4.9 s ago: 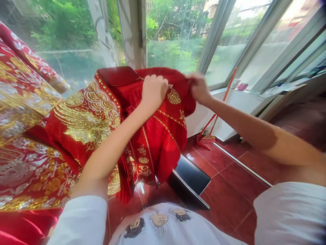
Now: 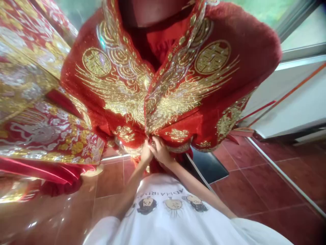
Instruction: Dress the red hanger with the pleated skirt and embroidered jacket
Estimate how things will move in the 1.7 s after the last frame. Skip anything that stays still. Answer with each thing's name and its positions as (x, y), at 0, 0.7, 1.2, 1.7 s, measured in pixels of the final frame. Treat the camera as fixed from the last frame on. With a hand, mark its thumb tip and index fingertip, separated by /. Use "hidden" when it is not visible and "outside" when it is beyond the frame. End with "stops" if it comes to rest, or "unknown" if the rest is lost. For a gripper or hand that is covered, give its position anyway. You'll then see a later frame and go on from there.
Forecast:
left hand: (154, 144)/(151, 141) (145, 155)/(147, 159) (158, 158)/(158, 162) (157, 156)/(158, 158)
right hand: (150, 145)/(149, 140) (166, 161)/(168, 155) (164, 160)/(166, 153) (161, 161)/(164, 153)

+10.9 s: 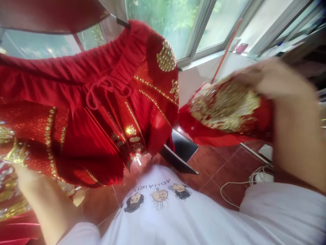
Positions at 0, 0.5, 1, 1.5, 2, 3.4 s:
red pleated skirt: (110, 116) (110, 116) (120, 120) (119, 129) (121, 131) (120, 121)

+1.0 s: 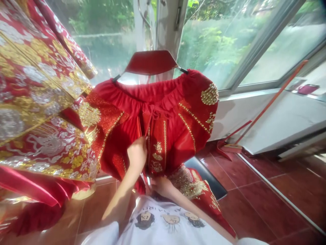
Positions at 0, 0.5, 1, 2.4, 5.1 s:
red pleated skirt: (153, 129) (154, 137) (156, 139) (153, 130) hidden
left hand: (143, 140)/(144, 142) (144, 149)/(147, 146) (148, 139)/(152, 133) (139, 137)/(141, 137) unknown
right hand: (151, 183)/(151, 182) (170, 112)/(160, 103) (162, 134)/(152, 121) (153, 155)/(154, 162) (226, 108)/(182, 134)

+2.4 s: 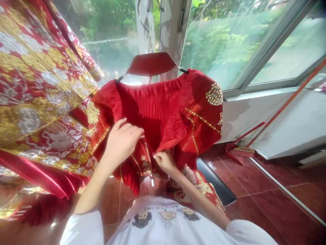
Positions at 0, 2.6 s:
right hand: (155, 154)/(156, 161) (219, 105)/(180, 131)

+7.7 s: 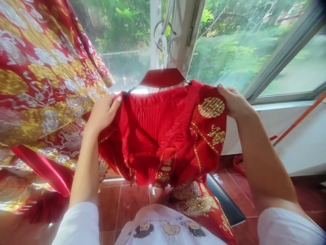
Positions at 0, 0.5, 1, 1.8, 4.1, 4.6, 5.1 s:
red pleated skirt: (160, 136) (167, 138) (170, 144) (169, 141) (158, 149) (167, 145) (164, 144)
left hand: (122, 98)/(119, 107) (123, 91)/(109, 106) (136, 77)/(119, 92) (130, 80)/(119, 93) (112, 107)/(112, 93) (116, 97)/(122, 98) (127, 86)/(112, 98)

